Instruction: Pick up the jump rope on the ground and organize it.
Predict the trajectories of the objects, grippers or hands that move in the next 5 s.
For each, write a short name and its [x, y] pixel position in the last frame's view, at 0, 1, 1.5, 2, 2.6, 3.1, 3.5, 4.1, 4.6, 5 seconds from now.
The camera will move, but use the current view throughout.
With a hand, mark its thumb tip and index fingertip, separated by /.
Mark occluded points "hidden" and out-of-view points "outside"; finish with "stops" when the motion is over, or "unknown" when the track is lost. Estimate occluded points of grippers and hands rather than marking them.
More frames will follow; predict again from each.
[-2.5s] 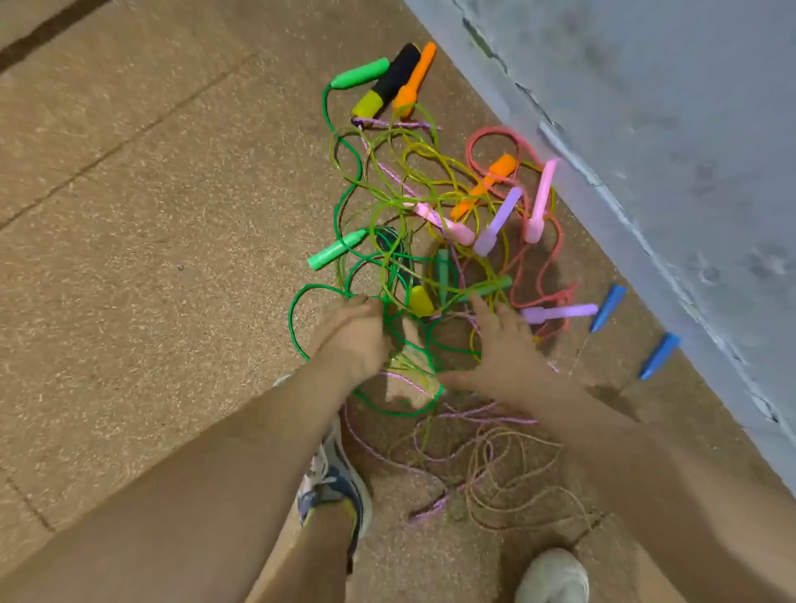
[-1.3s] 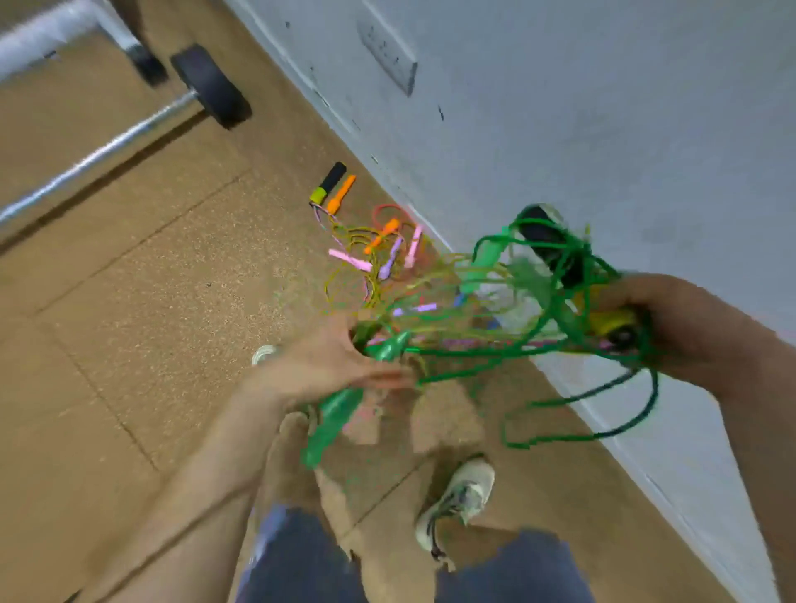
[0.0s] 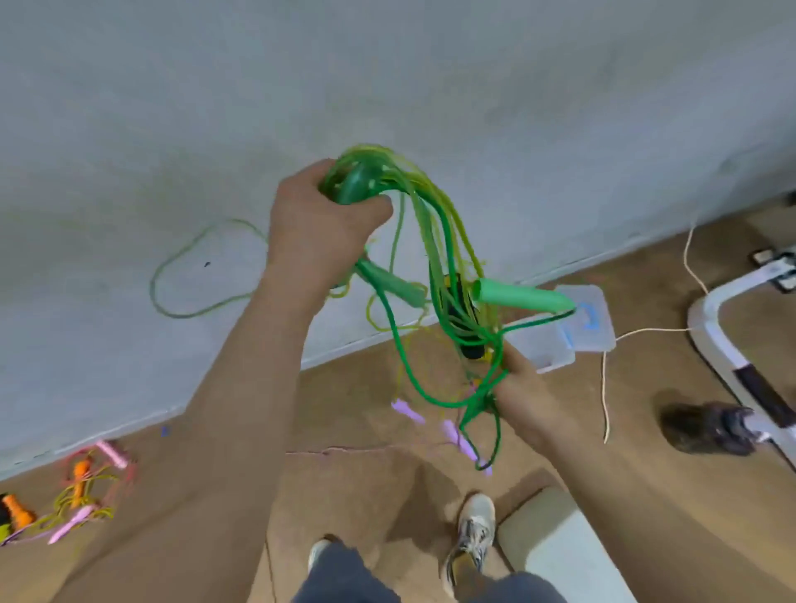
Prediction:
lime-green jump rope with purple handles: [442, 329] [461, 298] [462, 361] stops
green jump rope with green handles: [435, 292] [435, 370] [426, 401] stops
bunch of pink and yellow jump ropes with pink and orange handles: [77, 495] [77, 495] [77, 495] [77, 495] [77, 495] [77, 495] [63, 536] [9, 553] [60, 591] [136, 554]
left hand: [387, 198]/[375, 193] [431, 314]/[418, 299] [247, 412]/[253, 389] outside outside [98, 546]/[87, 538] [29, 561]/[12, 559] outside outside [130, 561]/[134, 563]
right hand: [464, 366]/[464, 354] [447, 327]/[436, 318] [396, 354]/[380, 354] [48, 555]/[3, 493] outside/[4, 510] [82, 514]/[113, 470] [74, 544]/[70, 550] outside [159, 523]/[170, 515] [195, 538]/[196, 532]

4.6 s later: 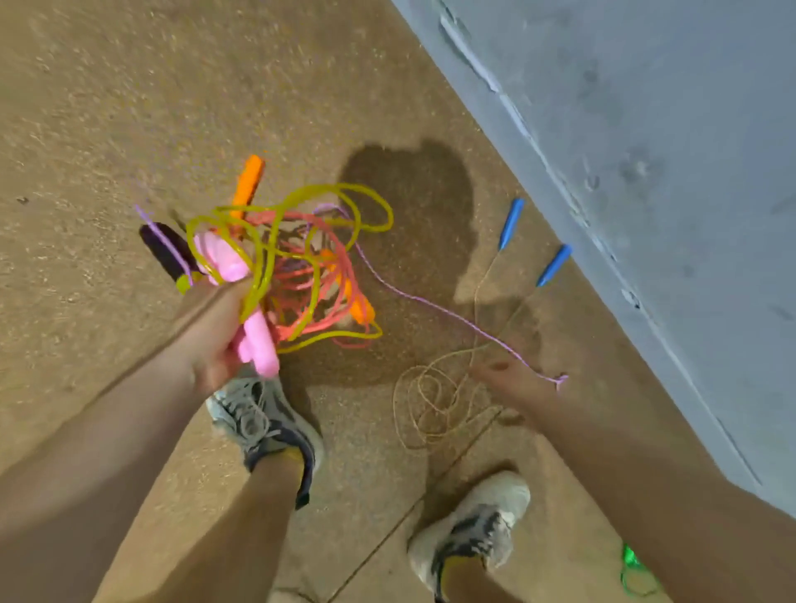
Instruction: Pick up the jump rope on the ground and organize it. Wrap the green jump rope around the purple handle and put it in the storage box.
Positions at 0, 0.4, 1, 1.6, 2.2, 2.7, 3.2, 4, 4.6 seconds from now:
lime-green jump rope with purple handles: [543, 402] [543, 402] [543, 402] [543, 402] [543, 402] [543, 402] [543, 402] outside outside
bunch of pink and yellow jump ropes with pink and orange handles: [286, 271] [361, 325] outside hidden outside outside outside [661, 589] [661, 589]
tan jump rope with blue handles: [485, 329] [480, 309] hidden hidden hidden outside outside outside outside
left hand: [250, 272]/[253, 297] [376, 348]/[362, 343] outside unknown
right hand: [466, 376]/[477, 379] [405, 379]/[405, 366] unknown

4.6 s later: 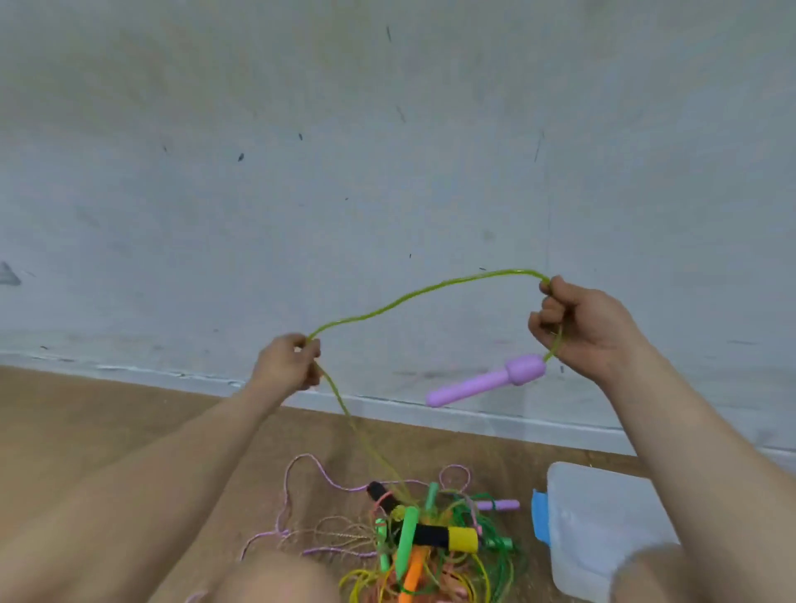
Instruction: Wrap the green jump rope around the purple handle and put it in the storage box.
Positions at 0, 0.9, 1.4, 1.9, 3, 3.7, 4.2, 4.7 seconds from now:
lime-green jump rope with purple handles: [479, 336] [327, 391] [375, 337] [328, 334] [318, 382] [342, 372] [321, 358] [343, 341]
left hand: [315, 343]/[316, 360] [318, 271]/[340, 274] [337, 351]/[327, 288] [312, 288]/[332, 315] [333, 321]/[350, 330] [348, 336]/[356, 354] [264, 280]/[296, 295] [332, 351]/[339, 368]
right hand: [547, 283]/[540, 290] [322, 471]/[316, 483] [347, 276]/[361, 300] [340, 354]/[344, 355] [333, 421]/[340, 430] [362, 351]/[370, 388] [367, 323]/[365, 344] [429, 202]/[416, 208]

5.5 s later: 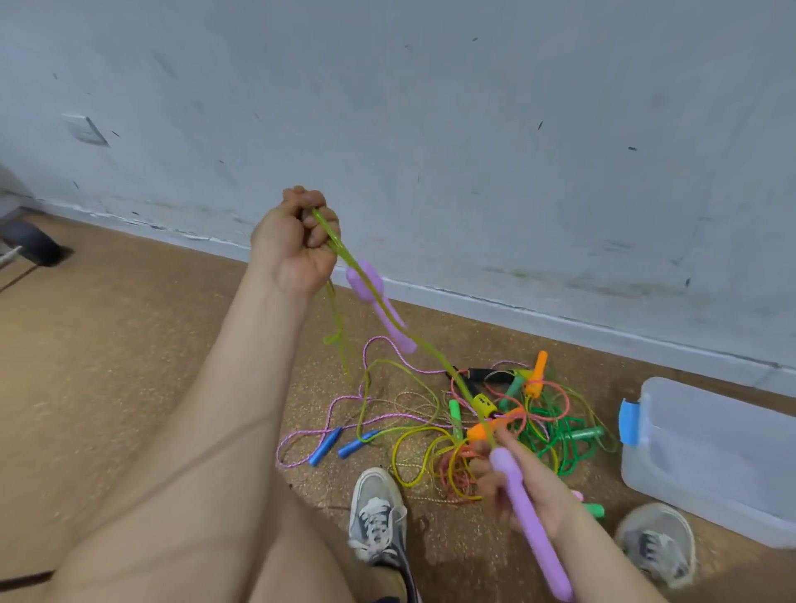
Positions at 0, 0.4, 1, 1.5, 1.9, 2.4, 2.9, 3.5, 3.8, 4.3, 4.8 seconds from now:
lime-green jump rope with purple handles: [417, 342] [428, 375] [420, 376] [470, 320] [473, 270] [486, 225] [499, 253] [510, 357] [503, 273] [537, 236] [534, 290]
left hand: [312, 199]/[298, 198] [351, 268]/[364, 279] [370, 248]/[366, 242] [436, 203]/[469, 271] [435, 192]/[441, 203] [409, 152]/[449, 187] [467, 316]/[478, 304] [510, 327]/[513, 315] [503, 278]/[533, 280] [498, 320]/[492, 304] [504, 309]/[501, 313]
right hand: [484, 428]/[473, 452] [511, 349]/[490, 342] [405, 350]/[392, 349] [461, 300]/[429, 319] [493, 277]/[461, 287] [485, 236]/[467, 250] [509, 281]/[523, 274] [540, 379]/[555, 371] [536, 302]/[547, 306] [541, 258]/[548, 268] [519, 316]/[550, 321]

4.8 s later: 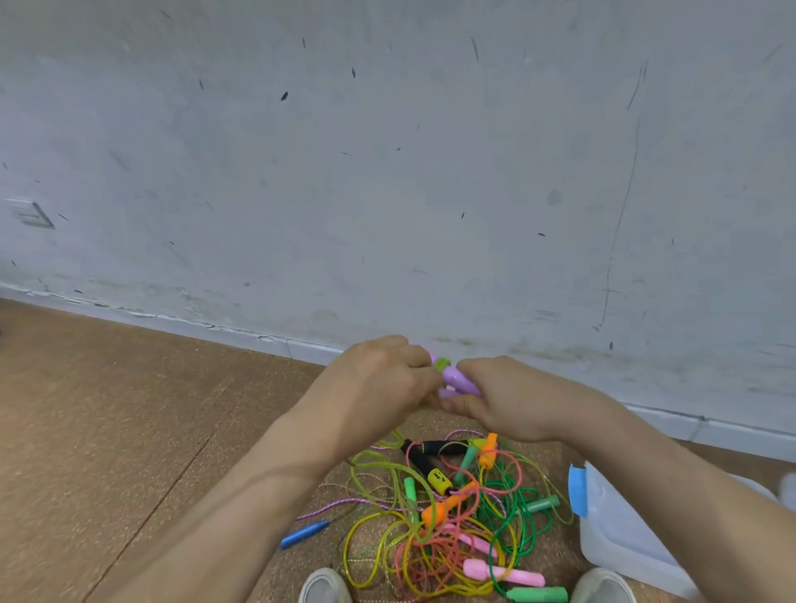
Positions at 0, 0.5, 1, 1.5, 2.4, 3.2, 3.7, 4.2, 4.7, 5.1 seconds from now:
lime-green jump rope with purple handles: [448, 375] [432, 417] [423, 450] [418, 396] [478, 258] [443, 392] [478, 415] [479, 338] [465, 353] [456, 306]
left hand: [422, 395]/[419, 399] [450, 405]/[446, 386] [433, 415]/[437, 410] [433, 370]/[440, 369] [477, 313]/[461, 311] [450, 355]/[455, 360] [388, 365]/[390, 371] [396, 350]/[387, 366] [452, 335]/[481, 321] [466, 332]/[480, 346]
right hand: [437, 401]/[463, 405] [442, 393]/[465, 432] [421, 388]/[474, 452] [438, 321]/[492, 379] [538, 233]/[530, 284] [439, 339]/[484, 353] [477, 410]/[518, 370] [525, 317]/[535, 317] [502, 323]/[510, 323] [497, 250]/[509, 297]

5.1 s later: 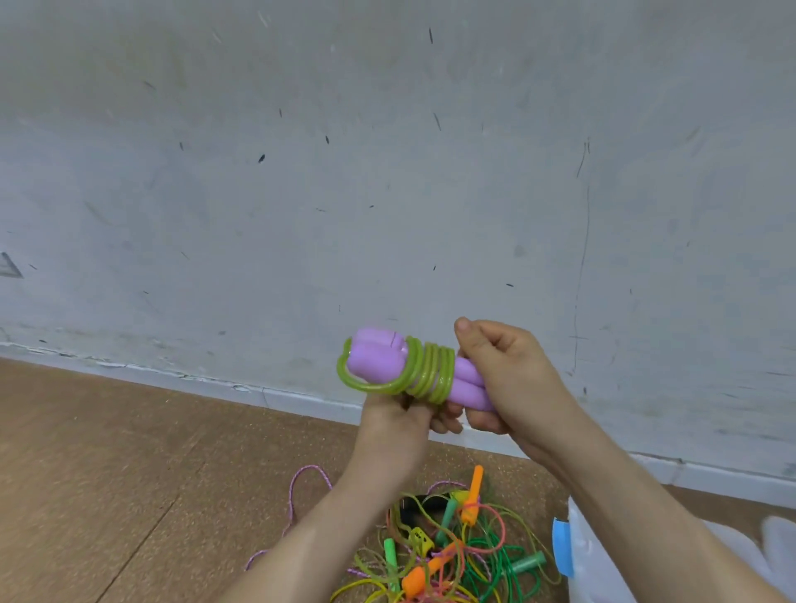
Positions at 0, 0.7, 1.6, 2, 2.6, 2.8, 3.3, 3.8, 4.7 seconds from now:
lime-green jump rope with purple handles: [420, 369] [449, 353] [403, 477] [404, 452] [414, 345] [425, 339] [418, 375] [433, 402] [404, 426]
left hand: [433, 393]/[447, 409] [457, 428]/[449, 392] [414, 426]/[423, 428] [431, 444]/[434, 424] [436, 396]/[446, 390] [432, 397]/[453, 420] [442, 423]/[427, 433] [420, 428]/[404, 427] [410, 362]/[439, 392]
right hand: [456, 316]/[470, 363] [481, 312]/[489, 342] [406, 377]/[435, 424] [422, 360]/[437, 387] [454, 346]/[448, 334] [465, 339]/[459, 329] [445, 366]/[441, 359] [429, 383]/[417, 367] [429, 379]/[421, 374]

